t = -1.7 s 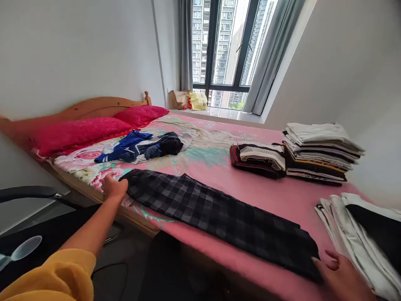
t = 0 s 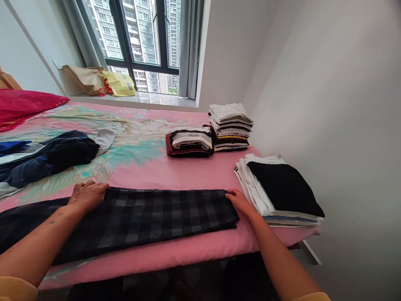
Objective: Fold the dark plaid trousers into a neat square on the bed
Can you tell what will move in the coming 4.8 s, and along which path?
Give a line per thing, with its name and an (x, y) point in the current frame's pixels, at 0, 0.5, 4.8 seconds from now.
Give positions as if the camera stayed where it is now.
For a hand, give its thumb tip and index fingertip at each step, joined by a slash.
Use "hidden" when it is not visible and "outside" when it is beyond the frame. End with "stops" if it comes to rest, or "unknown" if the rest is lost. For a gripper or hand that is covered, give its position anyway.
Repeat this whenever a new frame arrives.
left hand: (106, 189)/(107, 189) (120, 217)/(127, 212) unknown
right hand: (227, 194)/(226, 193) (233, 202)/(230, 196) (235, 200)/(231, 204)

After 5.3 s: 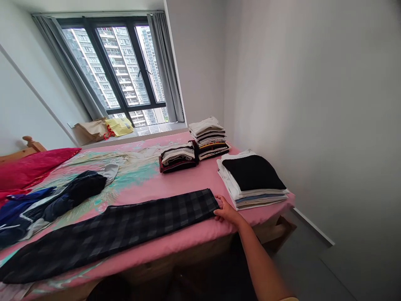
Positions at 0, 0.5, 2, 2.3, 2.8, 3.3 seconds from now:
right hand: (215, 213)/(215, 198) (214, 214)/(214, 198) (213, 208)/(211, 206) (213, 206)/(210, 206) (210, 203)/(211, 204) (210, 203)/(211, 204)

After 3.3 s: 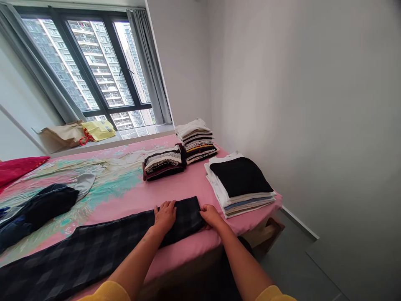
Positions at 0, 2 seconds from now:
left hand: (175, 207)/(176, 201) outside

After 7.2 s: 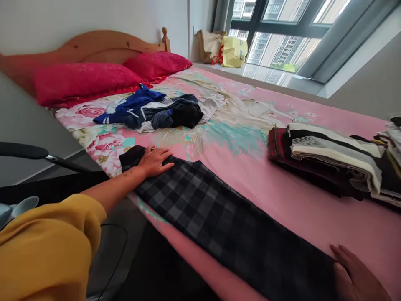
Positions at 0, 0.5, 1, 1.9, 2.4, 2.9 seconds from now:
dark plaid trousers: (210, 213) (220, 215) (238, 169) (219, 204) stops
left hand: (173, 164)/(174, 154) (149, 160)/(158, 156) (132, 128)/(135, 123) (155, 221)/(178, 209) (159, 223)/(178, 213) (236, 226)/(239, 205)
right hand: (340, 265)/(332, 248) (353, 284)/(344, 266) outside unknown

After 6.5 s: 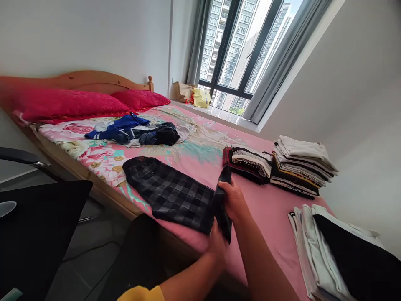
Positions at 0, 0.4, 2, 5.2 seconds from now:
dark plaid trousers: (185, 198) (176, 197) (176, 197) (203, 204)
left hand: (219, 214)/(225, 208) (198, 237)/(205, 246) (133, 166)/(129, 171) (193, 205)/(196, 190)
right hand: (219, 183)/(222, 175) (204, 187)/(203, 187) (177, 193)/(181, 185) (224, 216)/(225, 206)

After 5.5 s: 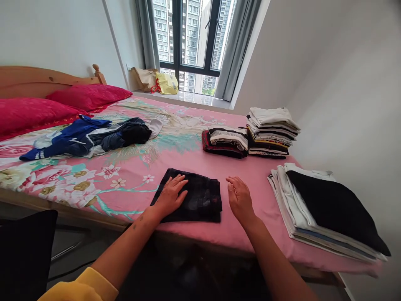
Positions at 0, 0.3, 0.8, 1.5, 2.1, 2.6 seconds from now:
dark plaid trousers: (189, 197) (189, 197) (189, 197) (186, 202) (218, 166) (205, 197)
left hand: (187, 193)/(189, 181) (201, 197)/(196, 181) (203, 199)/(197, 184) (208, 216)/(212, 195) (183, 156)/(192, 148) (167, 200)/(162, 194)
right hand: (229, 186)/(224, 180) (202, 193)/(203, 180) unknown

